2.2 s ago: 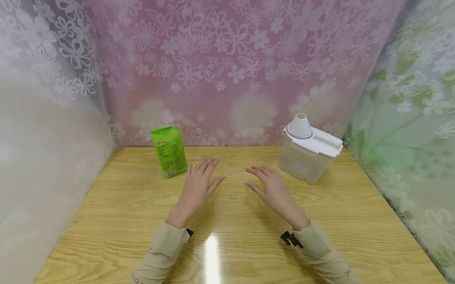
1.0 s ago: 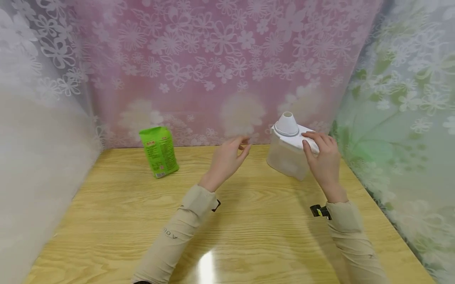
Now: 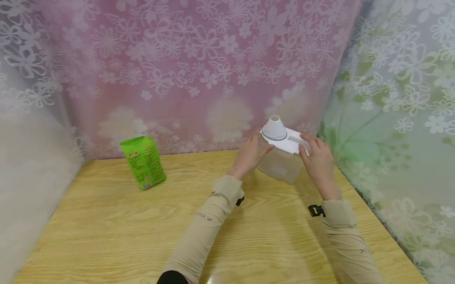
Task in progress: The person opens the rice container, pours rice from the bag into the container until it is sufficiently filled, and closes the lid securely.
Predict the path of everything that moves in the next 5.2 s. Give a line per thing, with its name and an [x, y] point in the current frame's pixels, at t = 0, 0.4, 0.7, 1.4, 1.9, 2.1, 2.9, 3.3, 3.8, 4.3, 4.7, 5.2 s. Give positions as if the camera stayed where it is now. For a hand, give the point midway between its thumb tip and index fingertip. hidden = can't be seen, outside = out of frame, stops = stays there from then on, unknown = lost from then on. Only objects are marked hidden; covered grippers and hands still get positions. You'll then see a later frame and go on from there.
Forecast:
clear plastic rice container with white lid: [283, 152] [282, 153] [280, 153] [275, 154] [271, 156] [269, 156] [263, 158] [260, 159] [256, 162] [251, 164] stops
left hand: [270, 136] [271, 137] [270, 138] [265, 139] [260, 140] [258, 141] [252, 147] [249, 148] [244, 151] [238, 153] [236, 150] [237, 148]
right hand: [305, 140] [304, 141] [303, 141] [298, 142] [293, 143] [292, 144] [285, 145] [282, 146] [277, 148] [272, 151] [272, 151] [273, 155]

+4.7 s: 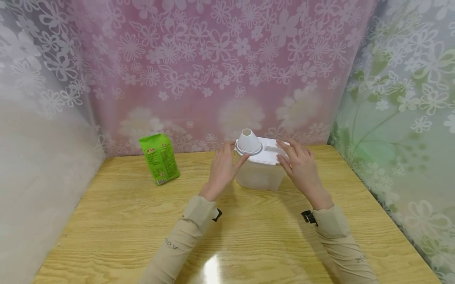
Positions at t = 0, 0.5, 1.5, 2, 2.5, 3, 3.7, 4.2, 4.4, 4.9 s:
clear plastic rice container with white lid: [260, 162] [260, 163] [248, 167] [241, 169] [236, 171] [230, 171] [227, 172] stops
left hand: [247, 148] [248, 147] [235, 152] [227, 155] [222, 158] [215, 159] [212, 160] stops
right hand: [282, 150] [283, 153] [272, 157] [264, 160] [259, 160] [253, 160] [250, 160] [250, 162] [247, 161] [228, 165]

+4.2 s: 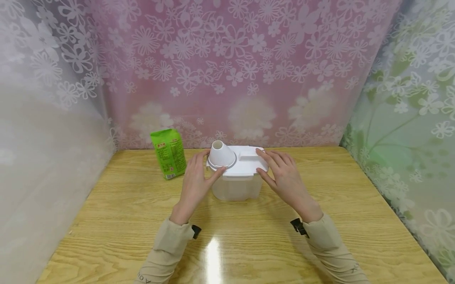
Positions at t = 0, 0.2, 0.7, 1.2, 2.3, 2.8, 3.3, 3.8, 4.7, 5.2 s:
left hand: [222, 159] [222, 159] [222, 159] [219, 159] [212, 157] [213, 159] [213, 160] [211, 159] [216, 154] [221, 159]
right hand: [261, 161] [259, 160] [239, 163] stops

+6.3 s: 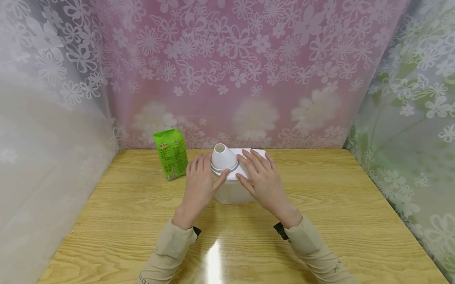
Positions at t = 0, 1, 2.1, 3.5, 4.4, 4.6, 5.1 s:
right hand: [242, 165] [275, 156] [274, 165] [274, 153] [255, 155] stops

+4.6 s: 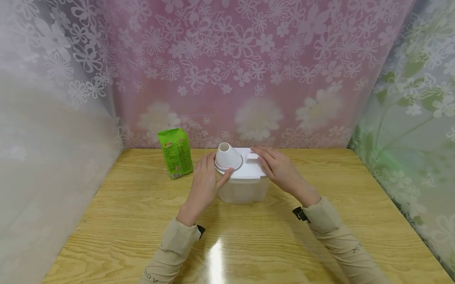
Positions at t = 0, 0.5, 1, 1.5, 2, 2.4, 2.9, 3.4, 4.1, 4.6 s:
right hand: [259, 155] [260, 156] [264, 160] [269, 168] [269, 176] [264, 182] [263, 183] [263, 177] stops

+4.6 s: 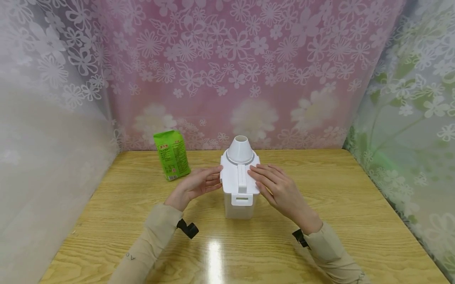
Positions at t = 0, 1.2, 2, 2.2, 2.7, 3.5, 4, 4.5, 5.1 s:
left hand: [228, 170] [228, 170] [228, 169] [224, 167] [225, 161] [238, 174] stops
right hand: [257, 178] [257, 178] [257, 178] [257, 178] [257, 178] [257, 178] [255, 179] [267, 163] [266, 167]

